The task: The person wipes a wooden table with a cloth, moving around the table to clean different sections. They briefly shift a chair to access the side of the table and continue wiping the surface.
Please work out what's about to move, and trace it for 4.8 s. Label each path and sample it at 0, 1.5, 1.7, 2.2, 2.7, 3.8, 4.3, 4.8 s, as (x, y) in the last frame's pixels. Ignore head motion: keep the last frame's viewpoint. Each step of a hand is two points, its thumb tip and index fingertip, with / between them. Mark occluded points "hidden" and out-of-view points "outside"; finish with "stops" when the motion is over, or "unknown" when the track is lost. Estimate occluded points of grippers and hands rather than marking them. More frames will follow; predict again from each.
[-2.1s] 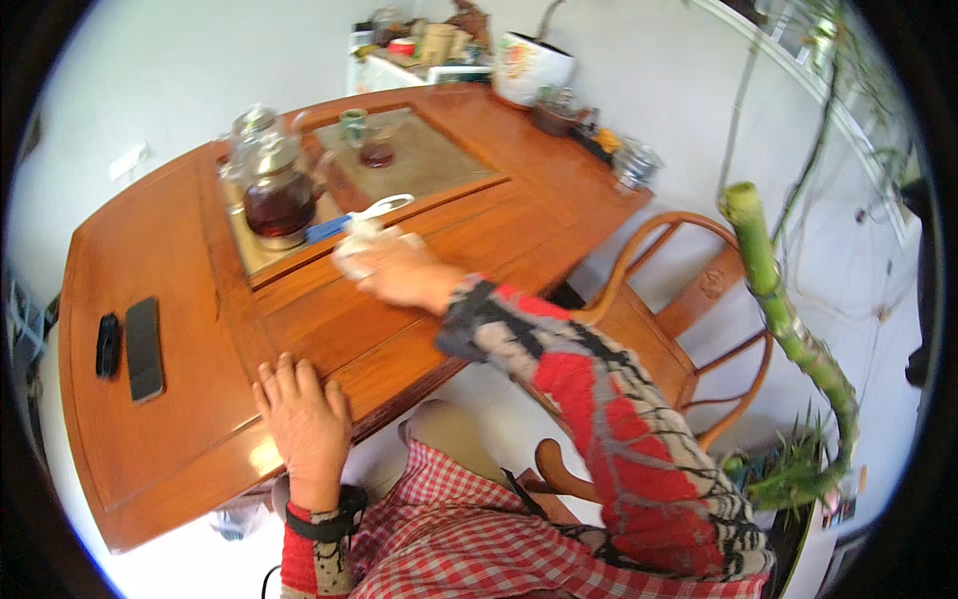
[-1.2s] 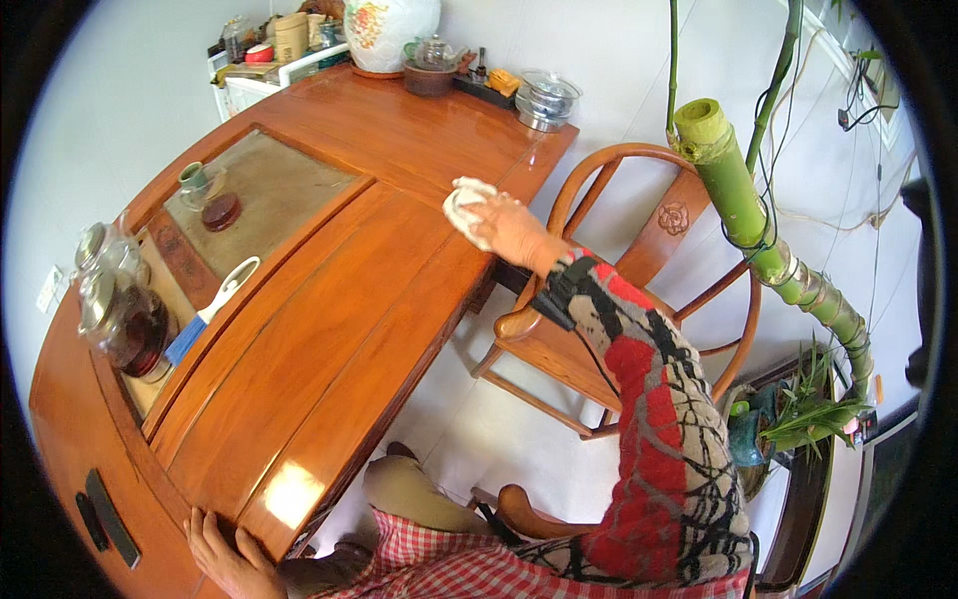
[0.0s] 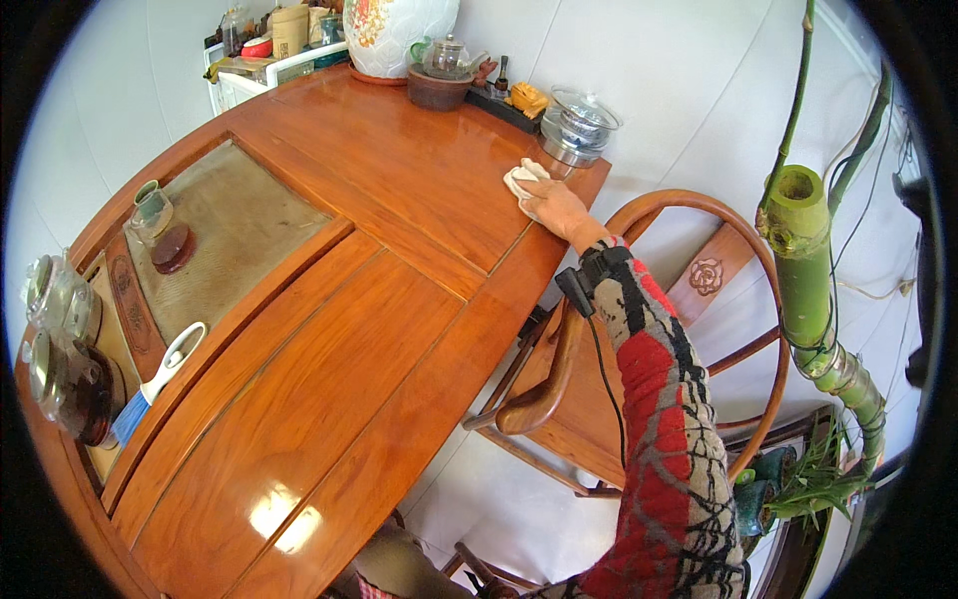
off-white wiping cloth: (527, 184) (331, 454) (417, 301) (539, 183) (525, 189) (218, 556) (298, 495) (421, 275)
left hand: outside outside/(176, 582) outside/(178, 588) outside outside (206, 589)/(178, 570) (204, 598)/(174, 577) outside/(178, 582)
right hand: (523, 205)/(517, 180) (369, 495)/(336, 480) (435, 346)/(414, 323) (530, 197)/(527, 181) (520, 213)/(518, 194) outside/(222, 578) (331, 536)/(309, 525) (405, 303)/(400, 268)

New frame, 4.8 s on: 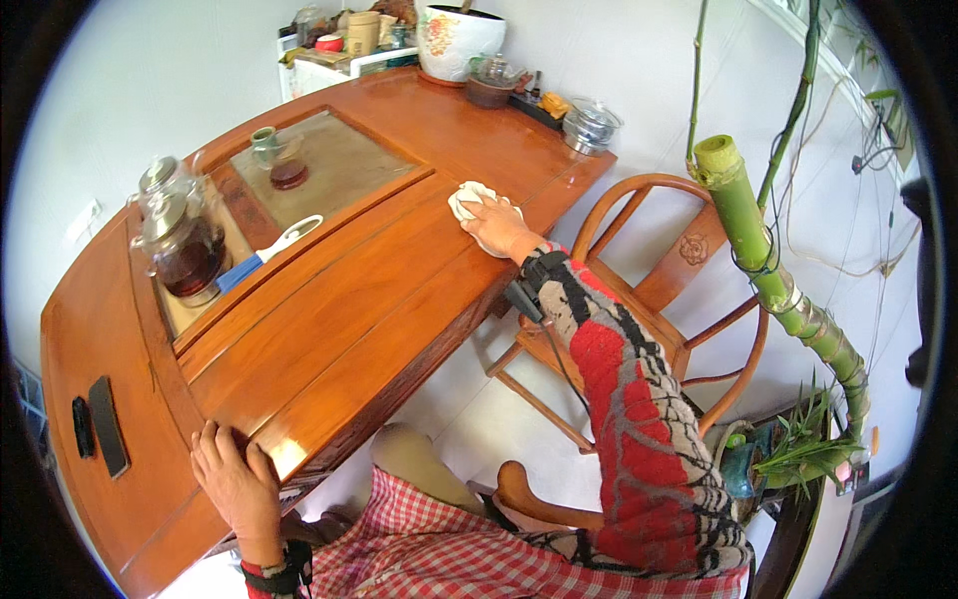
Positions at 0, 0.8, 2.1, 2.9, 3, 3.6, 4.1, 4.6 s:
off-white wiping cloth: (476, 210) (238, 325) (467, 184) (252, 327) (210, 374) (332, 350) (513, 205) (470, 246)
left hand: (247, 448)/(222, 429) (263, 431)/(237, 418) (254, 450)/(230, 434) (212, 483)/(190, 468) (189, 480)/(170, 465) (181, 473)/(161, 461) (171, 480)/(147, 467) (185, 474)/(156, 459)
right hand: (464, 226)/(461, 206) (248, 367)/(228, 337) (466, 206)/(464, 194) (258, 371)/(248, 345) (223, 418)/(210, 398) (338, 392)/(323, 371) (507, 223)/(508, 209) (461, 274)/(461, 257)

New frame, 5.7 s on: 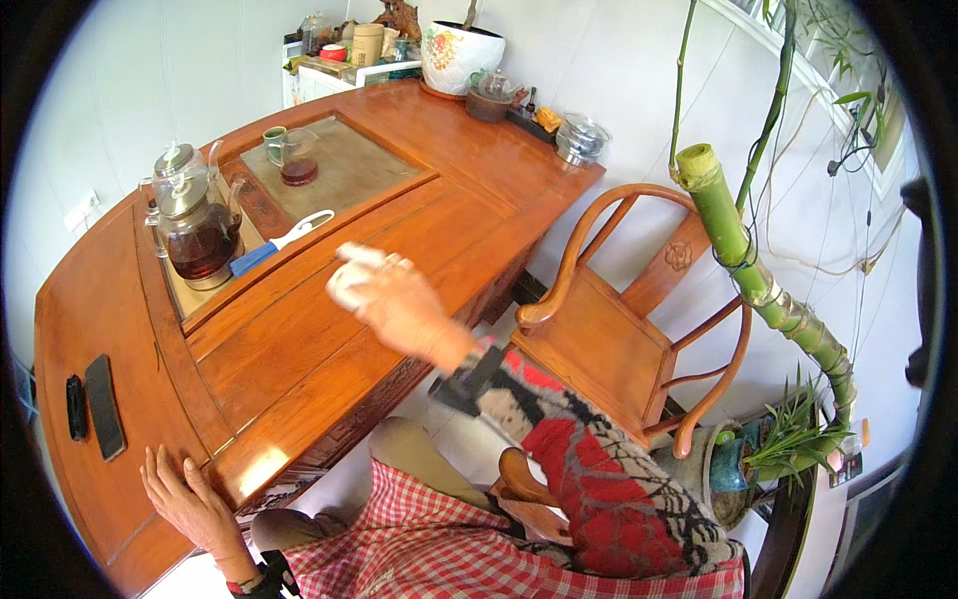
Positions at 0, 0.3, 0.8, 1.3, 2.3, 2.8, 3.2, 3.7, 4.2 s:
off-white wiping cloth: (358, 276) (449, 209) (303, 262) (217, 422) (236, 384) (304, 384) (239, 405) (151, 321) (156, 373)
left hand: (181, 463)/(159, 451) (183, 463)/(161, 452) (194, 460)/(167, 445) (199, 458)/(168, 443) unknown
right hand: (361, 308)/(343, 294) (440, 232)/(439, 214) (297, 301)/(290, 272) (246, 463)/(214, 442) (255, 428)/(238, 403) (326, 434)/(310, 413) (280, 441)/(244, 423) (163, 351)/(153, 328) (176, 403)/(157, 388)

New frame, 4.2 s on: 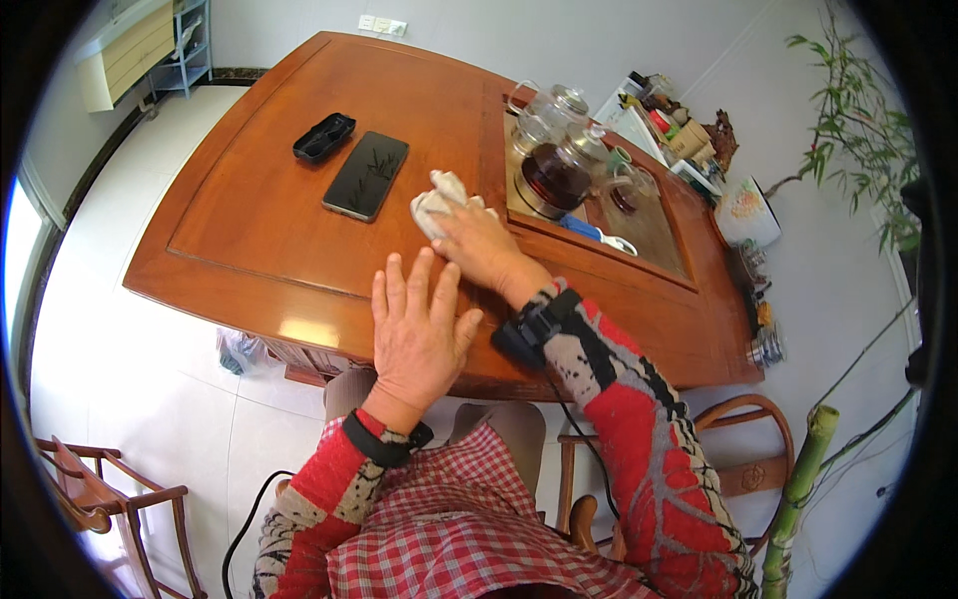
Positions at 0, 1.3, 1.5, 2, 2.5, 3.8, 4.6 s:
off-white wiping cloth: (445, 208) (511, 289) (435, 262) (356, 282) (171, 240) (202, 194) (337, 289)
left hand: (472, 314)/(449, 267) (482, 321)/(489, 284) (463, 315)/(458, 268) (396, 329)/(389, 286) (189, 242)/(181, 220) (213, 210)/(222, 171) (332, 348)/(352, 294)
right hand: (437, 244)/(428, 216) (582, 328)/(549, 294) (587, 324)/(579, 301) (561, 339)/(572, 315) stops

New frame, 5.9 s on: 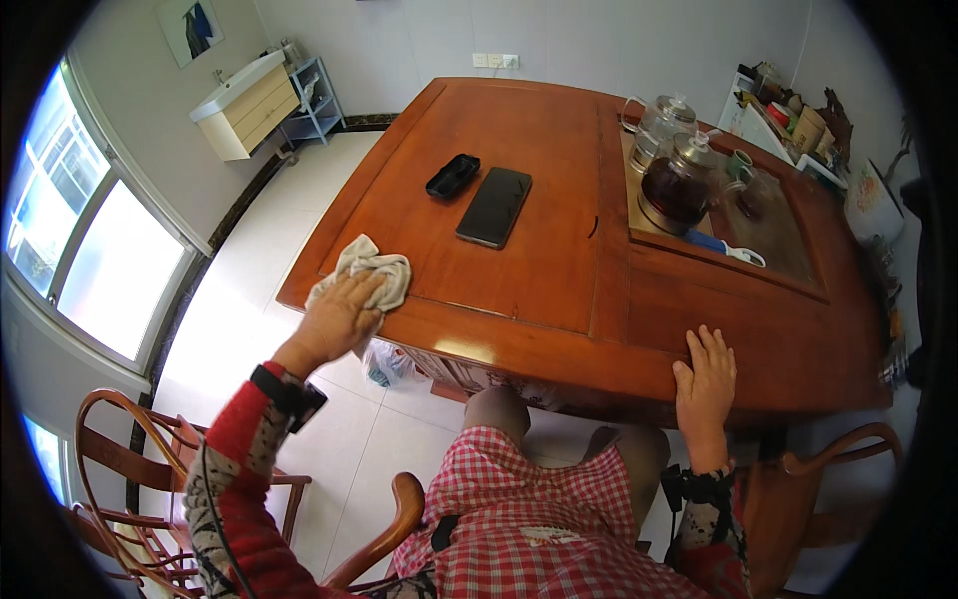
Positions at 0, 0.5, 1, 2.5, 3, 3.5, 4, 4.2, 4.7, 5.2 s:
off-white wiping cloth: (364, 282) (375, 187) (382, 185) (315, 260) (371, 188) (407, 147) (384, 194) (382, 213) (401, 217) (405, 229)
left hand: (380, 315)/(382, 277) (384, 197)/(385, 176) (394, 200)/(402, 176) (319, 268)/(318, 243) (381, 192)/(380, 176) (422, 155)/(425, 142) (407, 211)/(411, 190) (407, 228)/(406, 201) (428, 228)/(433, 201) (430, 247)/(434, 219)

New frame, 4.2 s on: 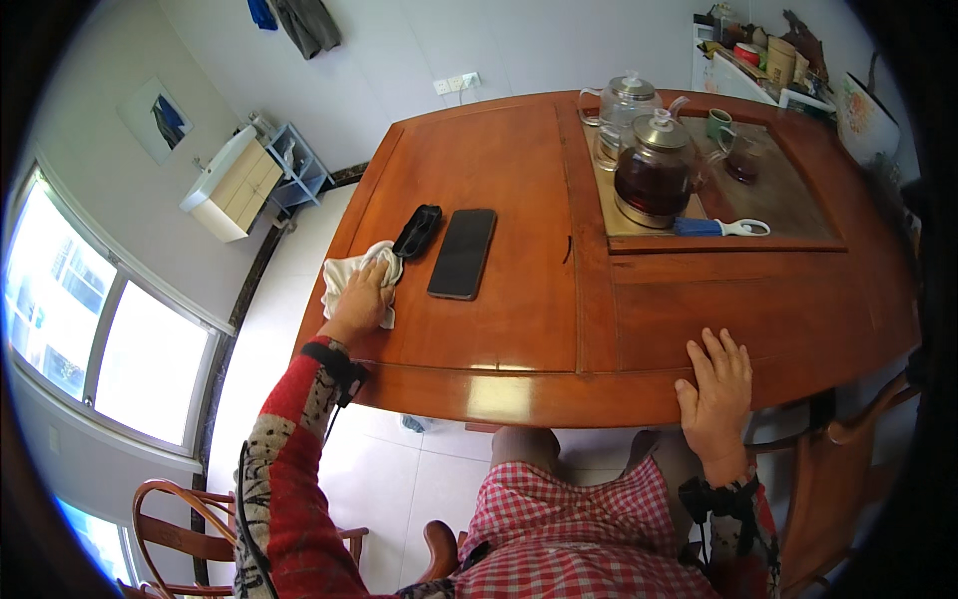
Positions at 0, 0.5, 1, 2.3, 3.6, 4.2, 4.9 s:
off-white wiping cloth: (364, 280) (383, 280) (387, 293) (525, 216) (649, 394) (633, 365) (636, 363)
left hand: (391, 289)/(384, 262) (411, 285)/(410, 256) (415, 305)/(414, 275) (555, 212)/(548, 187) (641, 379)/(655, 345) (621, 354)/(622, 302) (524, 361)/(518, 328)
right hand: (685, 383)/(695, 347) (680, 381)/(692, 344) (679, 378)/(692, 342) (667, 389)/(687, 349) (719, 371)/(728, 344) (721, 380)/(732, 348) (608, 407)/(619, 392)

